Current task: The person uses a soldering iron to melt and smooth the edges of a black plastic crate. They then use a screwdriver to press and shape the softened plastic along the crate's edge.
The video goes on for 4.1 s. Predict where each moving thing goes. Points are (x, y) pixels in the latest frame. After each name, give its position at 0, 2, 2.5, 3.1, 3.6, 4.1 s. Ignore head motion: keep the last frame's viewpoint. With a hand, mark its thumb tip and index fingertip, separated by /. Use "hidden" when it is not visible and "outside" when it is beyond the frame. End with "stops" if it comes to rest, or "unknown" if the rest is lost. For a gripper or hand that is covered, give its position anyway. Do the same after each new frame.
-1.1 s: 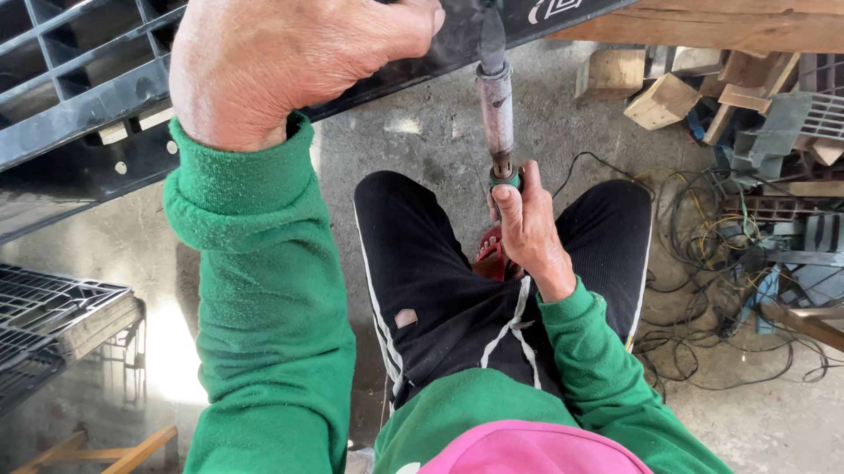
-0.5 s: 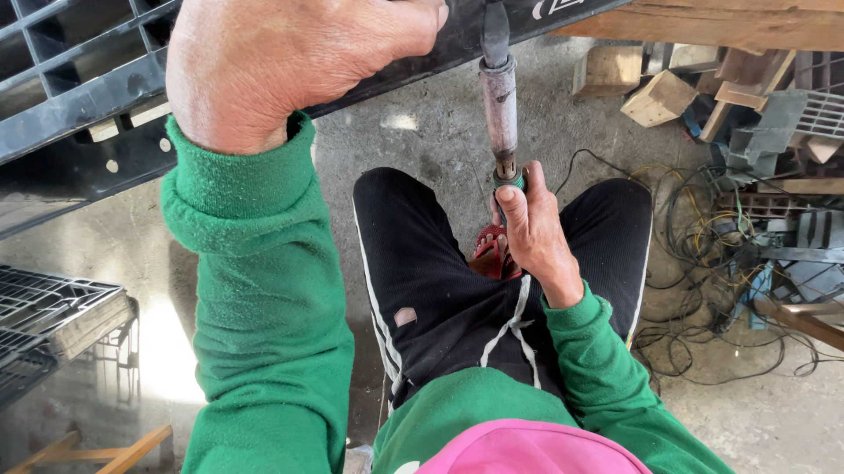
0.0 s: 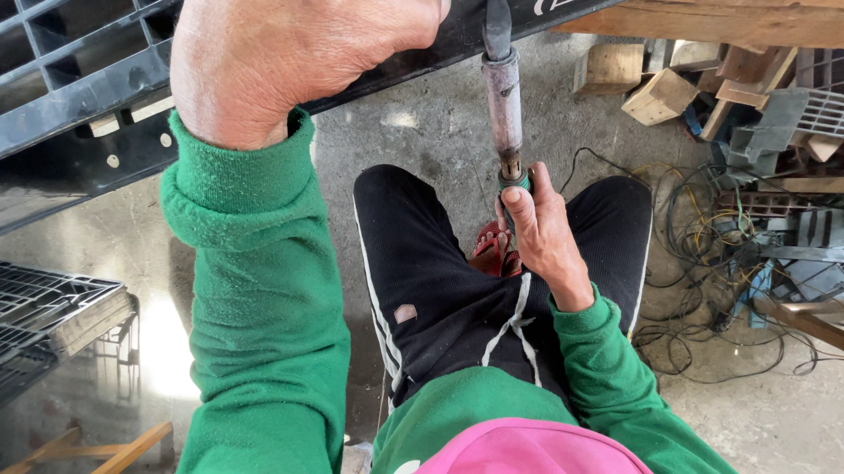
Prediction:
soldering iron with green handle: (508, 129) (498, 123) (507, 129) (513, 132) (525, 140) (527, 141)
left hand: (390, 23)/(390, 40) (406, 6)/outside unknown
right hand: (510, 191)/(511, 191) (498, 177)/(502, 171) (507, 181)/(511, 178) (516, 191)/(524, 189) (528, 206)/(530, 188) (529, 208)/(526, 188)

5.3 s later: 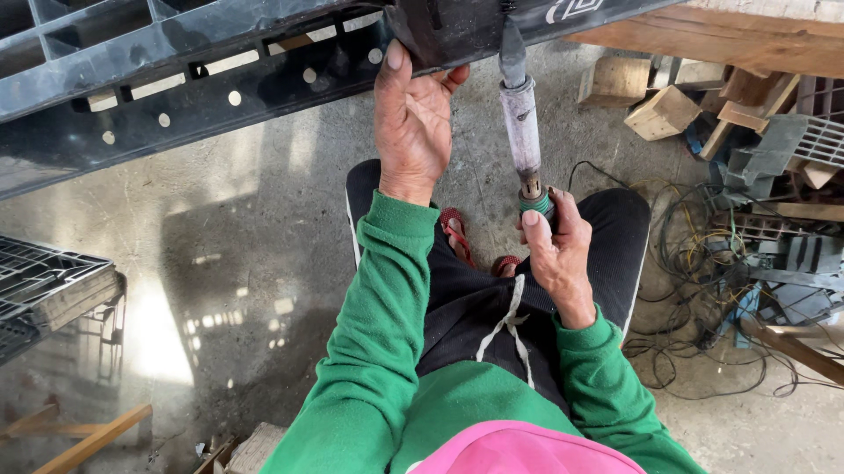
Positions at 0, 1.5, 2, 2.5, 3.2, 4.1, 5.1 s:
soldering iron with green handle: (525, 150) (486, 150) (481, 147) (499, 144) (522, 161) (513, 151) (527, 144)
left hand: (392, 69)/(430, 39) (491, 212)/(509, 183) (486, 210)/(504, 186) (495, 207)/(511, 184) (517, 224)/(527, 200) (507, 213)/(523, 189) (365, 49)/(392, 19)
right hand: (528, 211)/(532, 195) (515, 209)/(507, 202) (510, 206)/(498, 199) (513, 203)/(503, 199) (530, 216)/(525, 217) (525, 205)/(518, 207) (531, 205)/(521, 201)

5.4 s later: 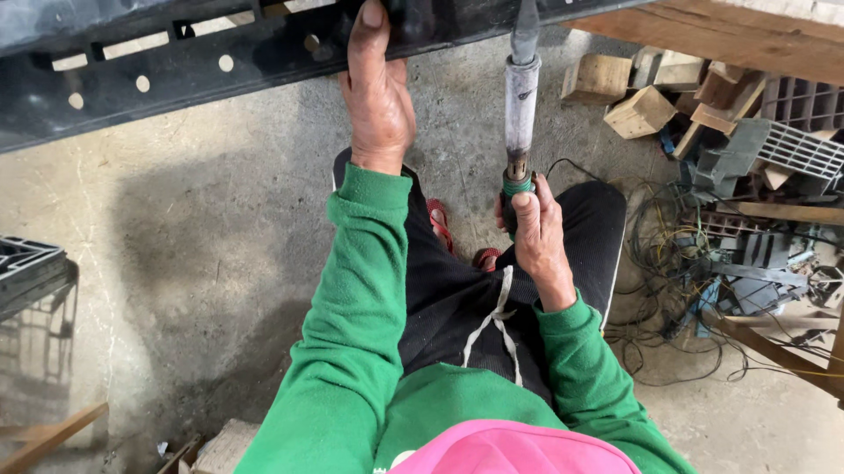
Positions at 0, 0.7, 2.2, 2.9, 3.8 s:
left hand: (369, 33)/outside (428, 131)/(449, 90) (490, 168)/(464, 135) (404, 21)/outside (411, 20)/outside

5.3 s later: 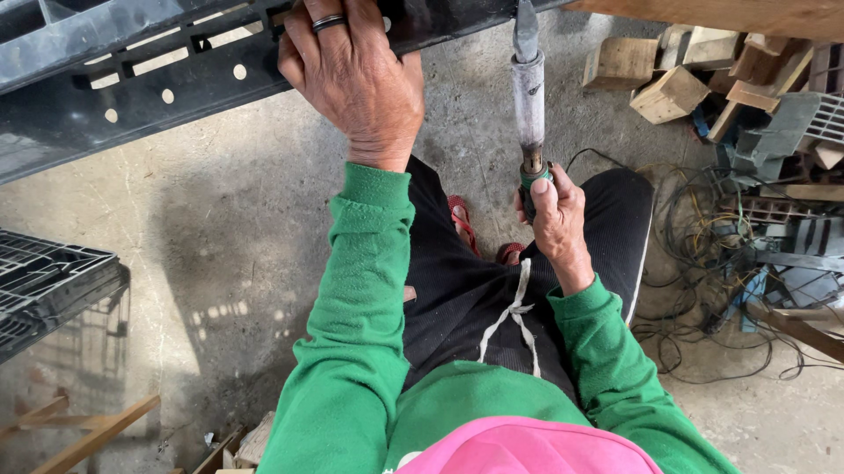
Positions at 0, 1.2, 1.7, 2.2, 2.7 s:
soldering iron with green handle: (530, 129) (524, 125) (523, 123) (523, 124) (550, 122)
left hand: (402, 34)/outside (408, 32)/(381, 10) (411, 28)/(384, 9) (407, 20)/outside outside
right hand: (539, 178)/(525, 184) (524, 183)/(512, 181) (524, 182)/(513, 179) (526, 181)/(514, 179) (552, 175)/(542, 179)

